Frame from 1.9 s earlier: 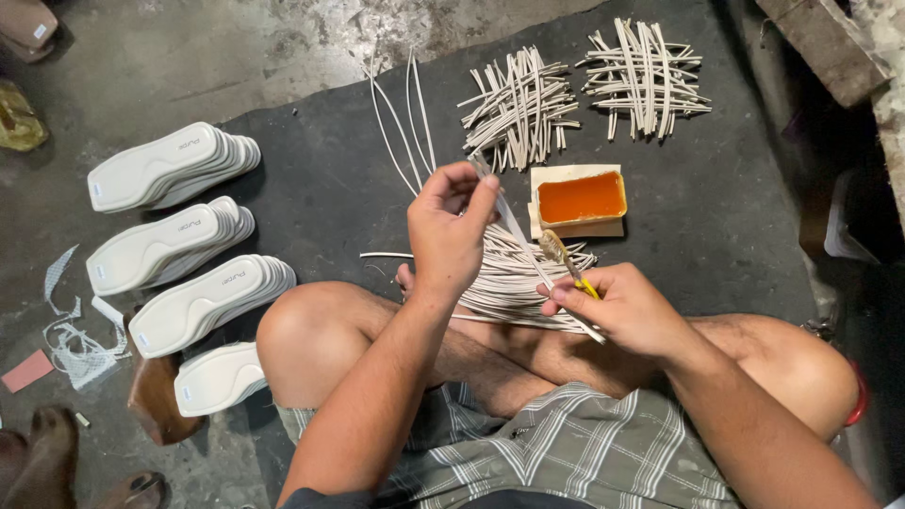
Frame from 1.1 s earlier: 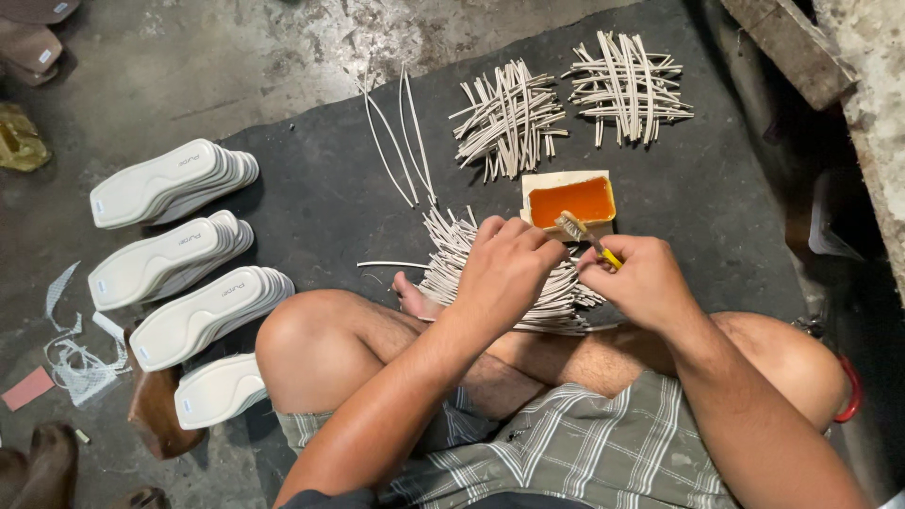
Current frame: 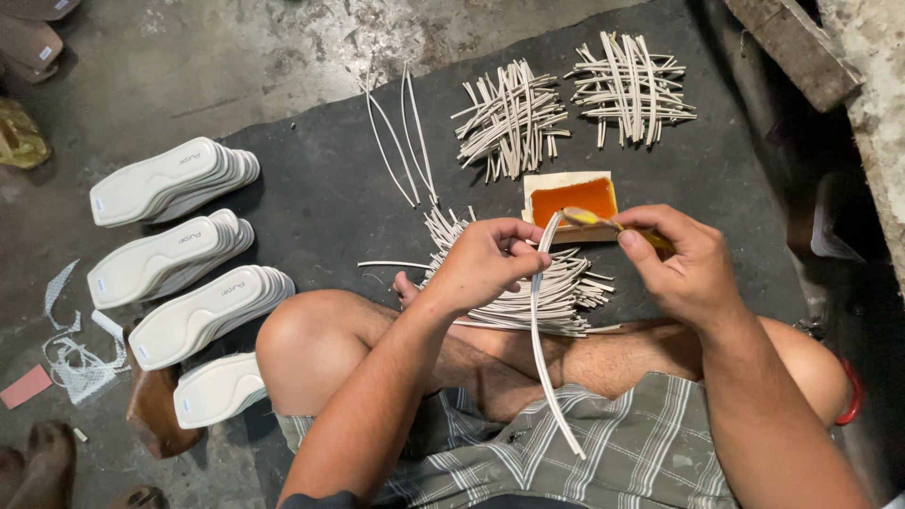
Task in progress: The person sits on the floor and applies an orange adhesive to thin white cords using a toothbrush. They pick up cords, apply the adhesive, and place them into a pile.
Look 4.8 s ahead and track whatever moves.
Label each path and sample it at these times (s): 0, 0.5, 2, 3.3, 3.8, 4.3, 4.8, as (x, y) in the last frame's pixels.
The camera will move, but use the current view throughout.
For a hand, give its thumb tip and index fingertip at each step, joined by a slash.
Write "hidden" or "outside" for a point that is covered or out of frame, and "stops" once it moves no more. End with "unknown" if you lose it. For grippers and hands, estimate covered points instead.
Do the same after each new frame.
yellow toothbrush: (619, 226) (610, 226) (629, 196) (561, 259) (564, 256) (614, 244) (604, 245)
pair of white cords: (537, 344) (528, 343) (360, 167) stops
pair of white cords: hidden hidden hidden (525, 282) (529, 283) (577, 331) (567, 328)
left hand: (547, 260)/(547, 247) (538, 257)/(537, 241) (499, 236)/(497, 241) (515, 298)/(508, 267) (527, 291)/(512, 265) (551, 249)/(547, 233) (547, 253)/(543, 236)
right hand: (622, 231)/(619, 216) (621, 233)/(622, 218) (637, 202)/(639, 189) (545, 292)/(542, 282) (549, 283)/(545, 283) (572, 274)/(565, 277) (562, 274)/(561, 279)

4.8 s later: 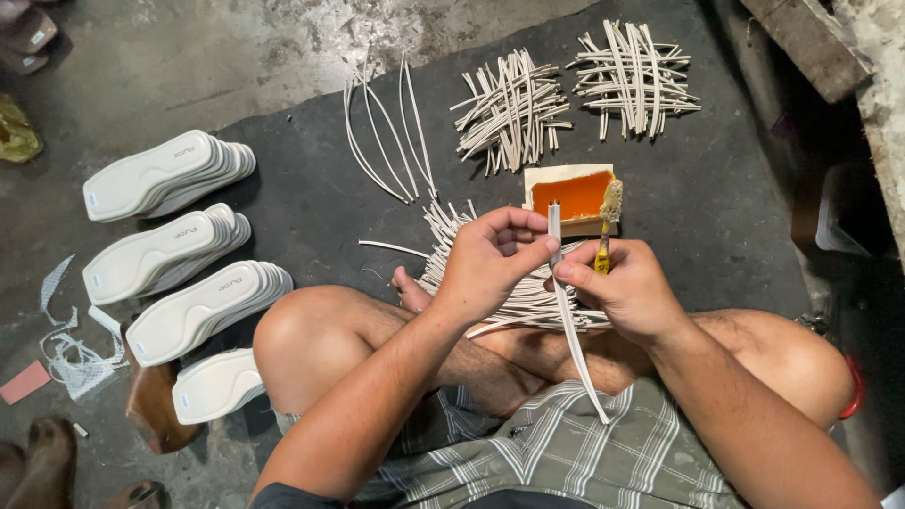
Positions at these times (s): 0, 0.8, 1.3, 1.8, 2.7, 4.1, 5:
yellow toothbrush: (605, 238) (624, 234) (567, 269) (574, 249) (603, 239) (633, 225) (654, 199)
pair of white cords: (567, 320) (515, 339) (535, 283) (497, 227) (509, 209) (521, 322) (396, 142)
left hand: (549, 244)/(545, 228) (532, 246)/(513, 216) (505, 197)/(475, 187) (442, 163)/(416, 167) (532, 242)/(519, 233) (549, 249)/(558, 230) (404, 138)/(406, 131)
right hand: (563, 266)/(561, 271) (626, 239)/(631, 230) (551, 291)/(533, 293) (559, 278)/(542, 290) (584, 265)/(582, 268) (644, 233)/(645, 218) (662, 207)/(665, 194)

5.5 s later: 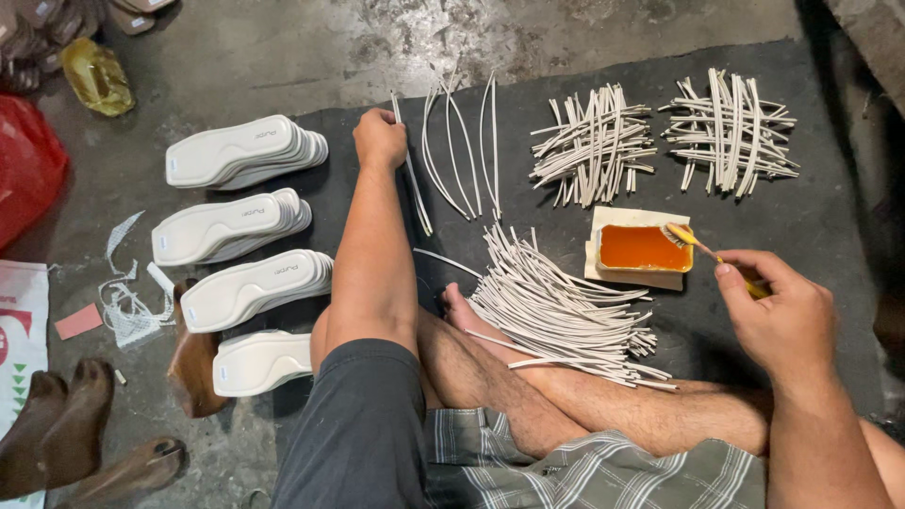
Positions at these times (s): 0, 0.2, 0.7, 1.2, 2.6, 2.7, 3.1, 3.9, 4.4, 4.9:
yellow toothbrush: (715, 257) (711, 257) (710, 256) (708, 253) (709, 252) (719, 251) (726, 249) (765, 272) outside (805, 297)
pair of white cords: (412, 170) (437, 144) (453, 177) (449, 171) (416, 164) stops
pair of white cords: hidden hidden hidden hidden hidden hidden hidden (636, 289) (734, 274) (647, 356)
left hand: (398, 124)/(390, 118) (446, 126)/(446, 118) (495, 164)/(502, 164) (485, 151)/(492, 148) (581, 293)/(588, 288) (578, 294)/(587, 286) (583, 306)/(594, 309) (614, 290)/(614, 299) (612, 305)/(620, 297) (686, 313)/(693, 303)
right hand: (722, 266)/(726, 258) (720, 267)/(725, 253) (719, 267)/(725, 255) (717, 265)/(722, 257) (722, 263)/(725, 250) (728, 264)/(730, 250) (724, 261)/(731, 252) (735, 303)/(732, 287) (838, 297)/(829, 283) (730, 308)/(731, 296)

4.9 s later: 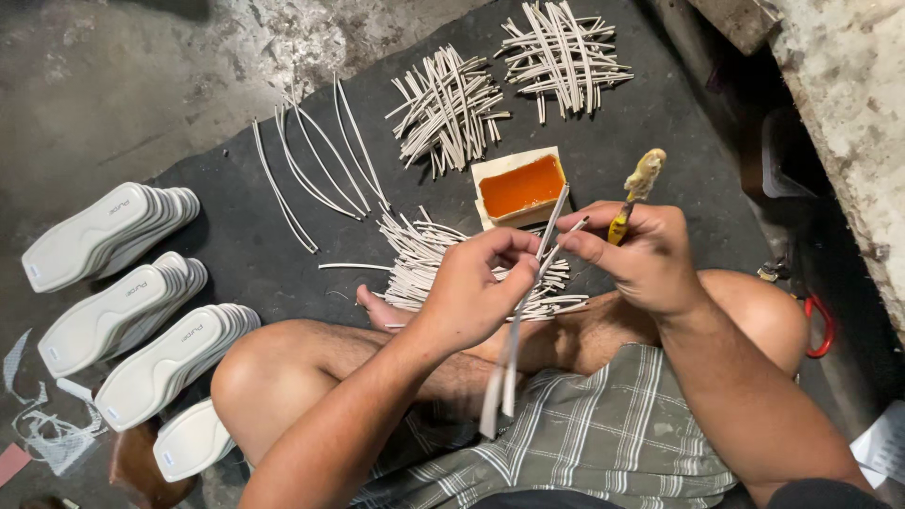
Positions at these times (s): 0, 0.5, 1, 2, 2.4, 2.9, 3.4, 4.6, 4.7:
yellow toothbrush: (628, 208) (613, 199) (592, 217) (577, 230) (538, 211) (543, 205) (525, 238) (548, 205) (537, 202)
pair of white cords: (518, 314) (524, 341) (524, 355) (471, 308) (473, 324) (466, 324) (457, 214) (454, 310) (460, 312)
left hand: (534, 262)/(541, 248) (543, 267)/(546, 264) (541, 277)/(537, 269) (476, 233)/(471, 220) (492, 242)/(496, 231) (491, 243)/(495, 231) (420, 162)/(411, 151) (491, 232)/(495, 222) (491, 233)/(492, 221)
right hand: (574, 241)/(571, 229) (565, 238)/(564, 225) (555, 248)/(553, 236) (588, 239)/(583, 225) (551, 224)/(546, 207) (562, 218)/(555, 199) (508, 268)/(505, 277) (558, 212)/(556, 197) (548, 213)/(546, 195)

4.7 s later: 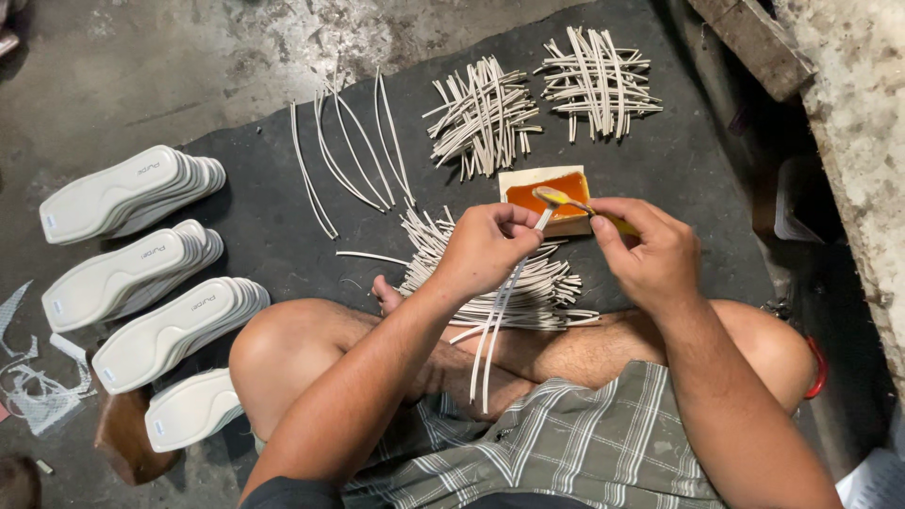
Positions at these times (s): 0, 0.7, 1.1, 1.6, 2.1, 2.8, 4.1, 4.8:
yellow toothbrush: (588, 211) (601, 196) (612, 193) (611, 194) (613, 193) (605, 196) (659, 205) (657, 219)
pair of white cords: (496, 308) (488, 291) (351, 177) (357, 173) stops
pair of white cords: hidden hidden hidden hidden hidden hidden (594, 313) (578, 292)
left hand: (535, 236)/(536, 225) (528, 227)/(532, 221) (380, 146)/(385, 141) (402, 165)/(404, 161) (461, 228)/(467, 221) (499, 248)/(501, 242) (536, 257)/(542, 251) (557, 252)/(564, 226)
right hand: (598, 222)/(598, 205) (612, 207)/(614, 193) (618, 201)/(620, 190) (618, 203)/(621, 190) (620, 201)/(619, 189) (614, 204)/(614, 192) (612, 232)/(611, 221) (601, 246)/(601, 235)

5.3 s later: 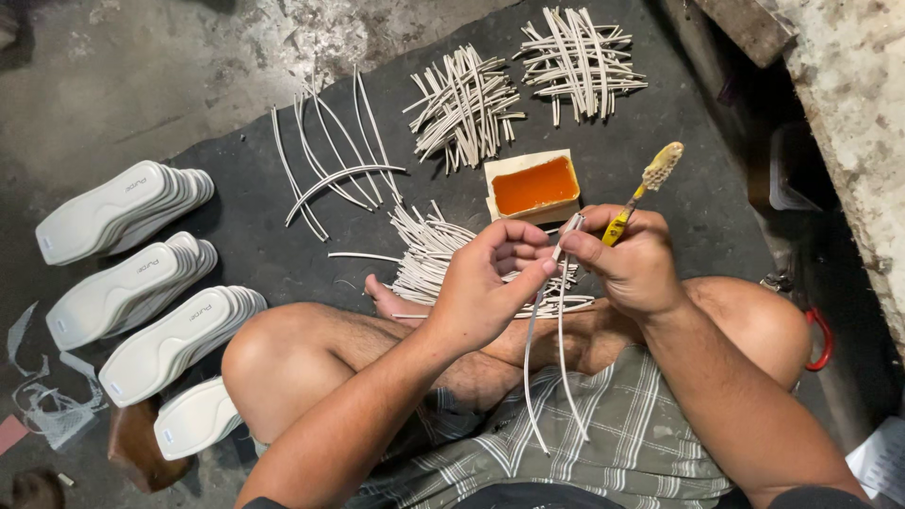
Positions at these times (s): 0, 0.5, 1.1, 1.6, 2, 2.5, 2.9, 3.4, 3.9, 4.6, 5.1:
yellow toothbrush: (632, 202) (607, 209) (595, 205) (576, 219) (574, 222) (543, 241) (540, 236) (562, 229) (566, 222) (588, 189) (597, 180)
pair of white cords: (546, 334) (539, 336) (504, 324) (495, 334) (487, 337) (502, 246) (456, 211) (503, 254) (486, 338) (456, 302) (312, 145)
left hand: (550, 267)/(540, 240) (549, 269)/(538, 247) (506, 245)/(506, 229) (502, 246)/(501, 233) (502, 243)/(504, 234) (468, 187)/(463, 179) (391, 152)/(387, 146) (516, 254)/(524, 245) (513, 235)/(510, 224) (497, 228)/(498, 216) (352, 130)/(357, 128)
right hand: (574, 238)/(573, 231) (565, 246)/(563, 235) (581, 205)/(578, 192) (583, 227)/(582, 210) (579, 229)/(578, 213) (517, 266)/(507, 278) (521, 272)/(524, 286) (551, 258)/(552, 256) (571, 227)/(571, 212) (597, 200)/(600, 183) (600, 189)/(606, 178)

